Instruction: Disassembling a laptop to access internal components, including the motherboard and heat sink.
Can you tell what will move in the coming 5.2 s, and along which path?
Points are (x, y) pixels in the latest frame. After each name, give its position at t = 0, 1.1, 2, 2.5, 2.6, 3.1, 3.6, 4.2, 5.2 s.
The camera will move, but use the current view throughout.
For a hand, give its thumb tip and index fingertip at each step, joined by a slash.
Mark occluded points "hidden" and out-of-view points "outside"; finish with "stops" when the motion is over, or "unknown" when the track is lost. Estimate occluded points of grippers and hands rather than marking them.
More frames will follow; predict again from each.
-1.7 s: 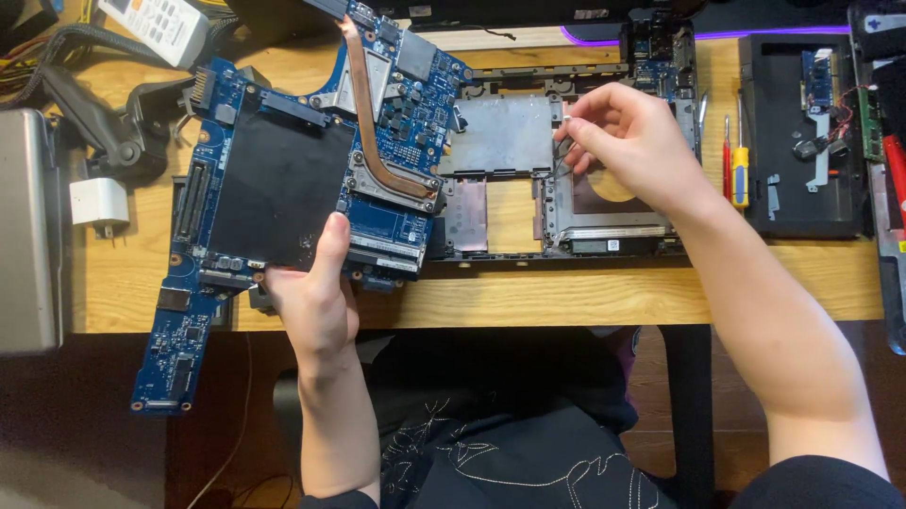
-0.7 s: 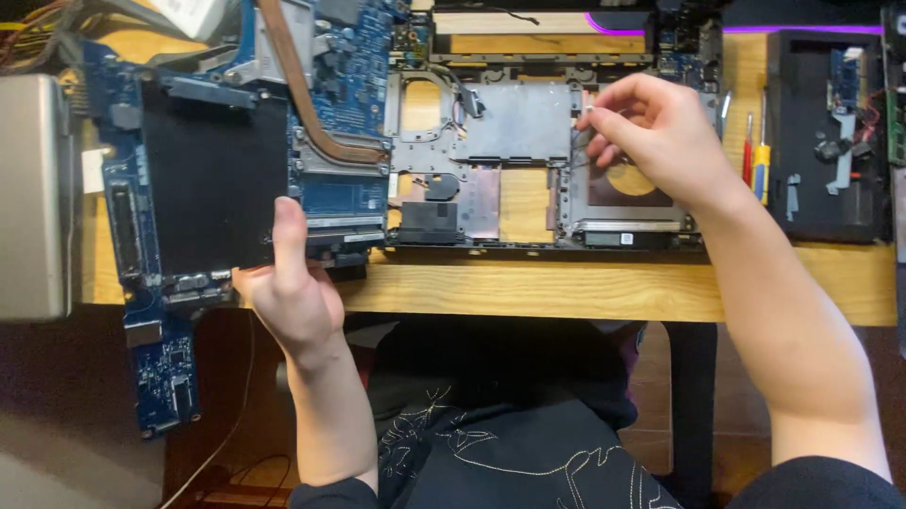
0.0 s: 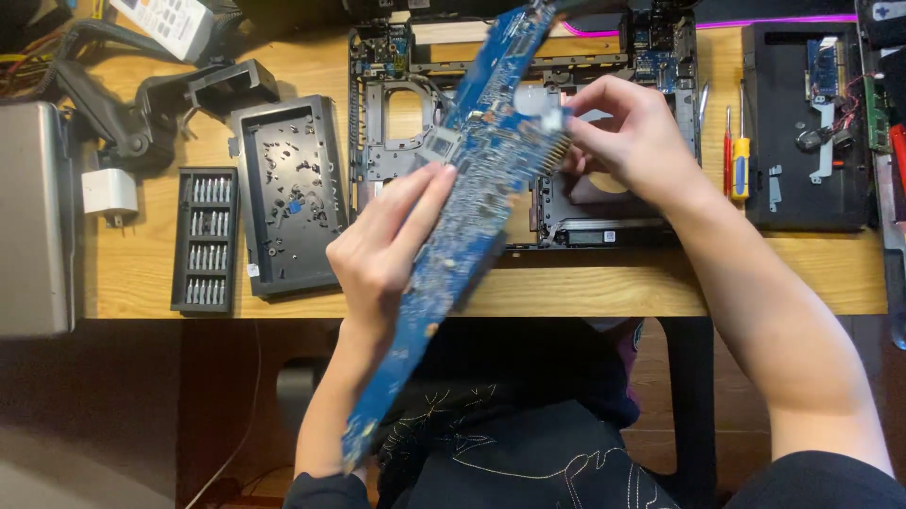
blue laptop motherboard with heat sink: (467, 198) (415, 163) (497, 171) (303, 81) (293, 81) (341, 71) (602, 73) (576, 146) hidden
thin black cable with white connector: (566, 119) (549, 137) (555, 133) (545, 141) (540, 142) (546, 143) (543, 133) hidden (541, 98)
left hand: (436, 207)/(440, 169) (408, 168)/(402, 140) (446, 192)/(467, 144) (330, 133)/(324, 135) (322, 126)/(315, 134) (366, 139)/(370, 80) (515, 138)/outside (638, 197)/(733, 91) unknown
right hand: (565, 125)/(566, 117) (557, 121)/(564, 122) (559, 127)/(563, 122) (553, 127)/(537, 128) (552, 125)/(536, 128) (556, 131)/(548, 128) (555, 121)/(550, 109) (619, 110)/(654, 48) (551, 105)/(545, 104)

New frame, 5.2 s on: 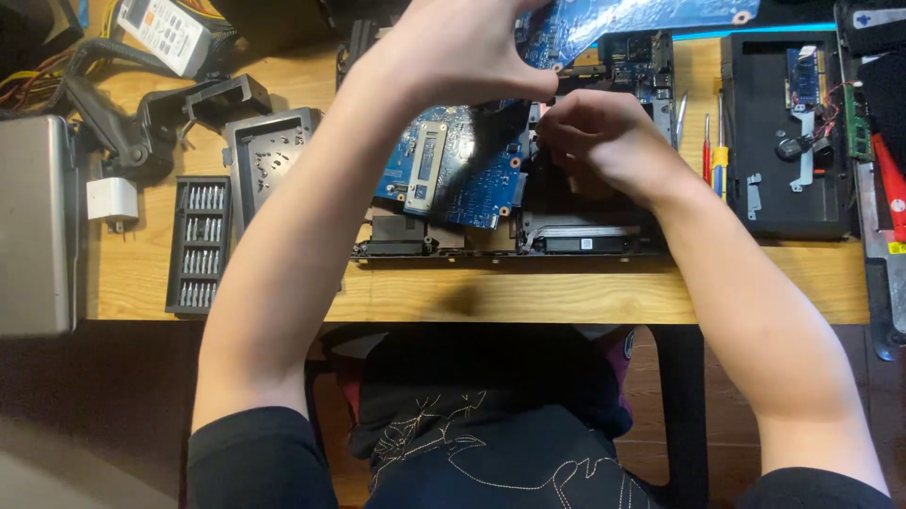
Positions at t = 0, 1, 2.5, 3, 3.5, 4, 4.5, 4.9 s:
blue laptop motherboard with heat sink: hidden (498, 142) (498, 153) stops
right hand: (548, 131)/(543, 129) (565, 141)/(550, 131) (579, 160)/(562, 156) (571, 157)/(560, 163) (575, 155)/(561, 162) (577, 156)/(564, 149) (563, 157)/(553, 158) (569, 166)/(563, 175)

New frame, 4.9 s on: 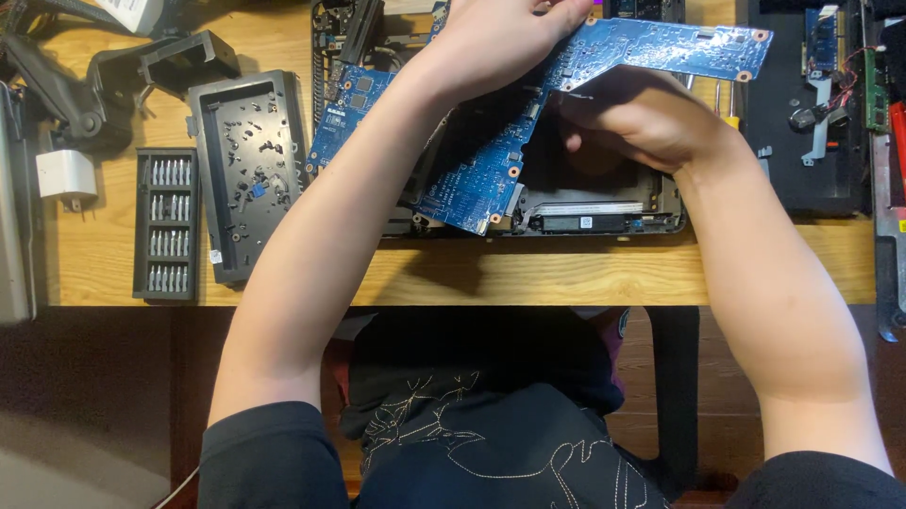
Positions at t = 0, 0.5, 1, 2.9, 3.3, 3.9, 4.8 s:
blue laptop motherboard with heat sink: (495, 107) (493, 112) (465, 74) (260, 71) (285, 60) (304, 52) (358, 51)
thin black cable with white connector: hidden hidden (546, 117) hidden (563, 102) (555, 96) (561, 105)
left hand: (589, 1)/(584, 7) (591, 4)/(578, 23) outside outside unknown
right hand: (574, 118)/(567, 129) (574, 110)/(556, 117) (560, 94)/(557, 103) (573, 90)/(568, 92) (588, 79)/(575, 69) (578, 85)/(569, 72) (586, 90)/(576, 85)

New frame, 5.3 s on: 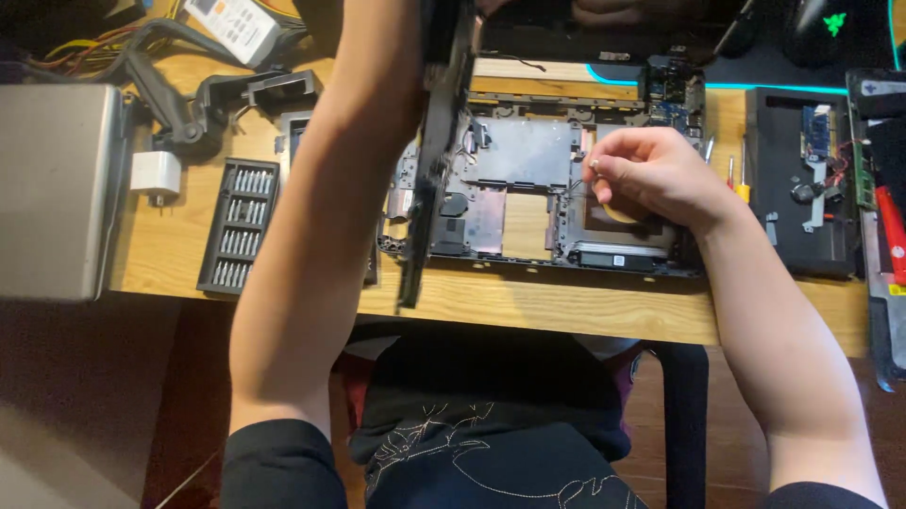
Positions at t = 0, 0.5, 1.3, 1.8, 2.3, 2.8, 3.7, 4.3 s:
blue laptop motherboard with heat sink: (467, 118) (523, 111) (502, 157) (497, 163) (496, 164) (495, 164) (506, 160) (496, 149)
thin black cable with white connector: (583, 180) (579, 177) hidden hidden hidden hidden hidden (562, 169)
right hand: (598, 164)/(591, 171) (597, 161)/(584, 165) (570, 165)/(549, 171) (570, 170)/(549, 177) (570, 169)/(549, 178) (568, 181)/(548, 192) (568, 180)/(558, 175) (591, 162)/(568, 156)

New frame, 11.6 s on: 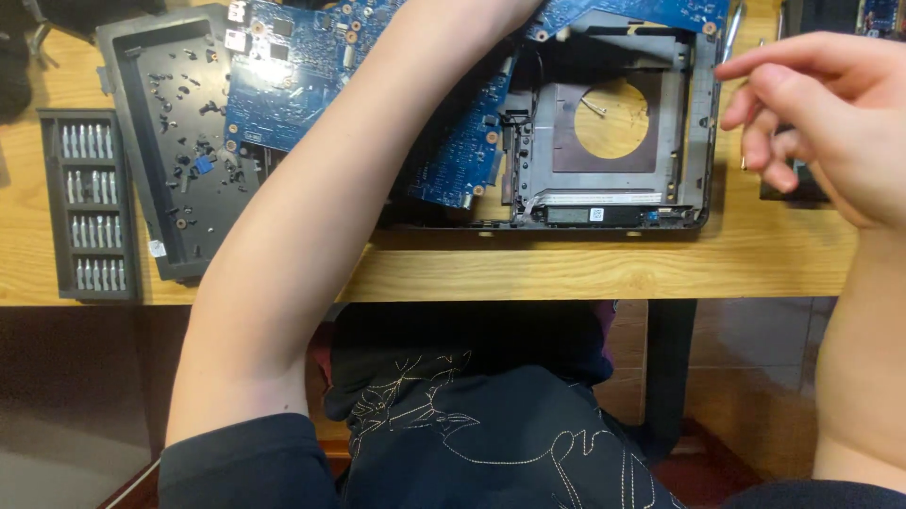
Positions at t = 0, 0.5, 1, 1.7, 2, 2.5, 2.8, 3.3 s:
yellow and blue screwdriver: hidden (726, 102) (750, 82) (734, 103) (839, 84) (694, 136) (671, 142) (631, 140)
small red screwdriver: hidden (710, 107) (712, 104) (717, 100) (711, 82) stops
right hand: (764, 71)/(730, 69) (733, 111)/(743, 96) (724, 116)/(726, 108) (728, 114)/(758, 79) (824, 105)/(828, 83) (672, 147)/(677, 116) (653, 154)/(647, 124) (615, 148)/(608, 123)

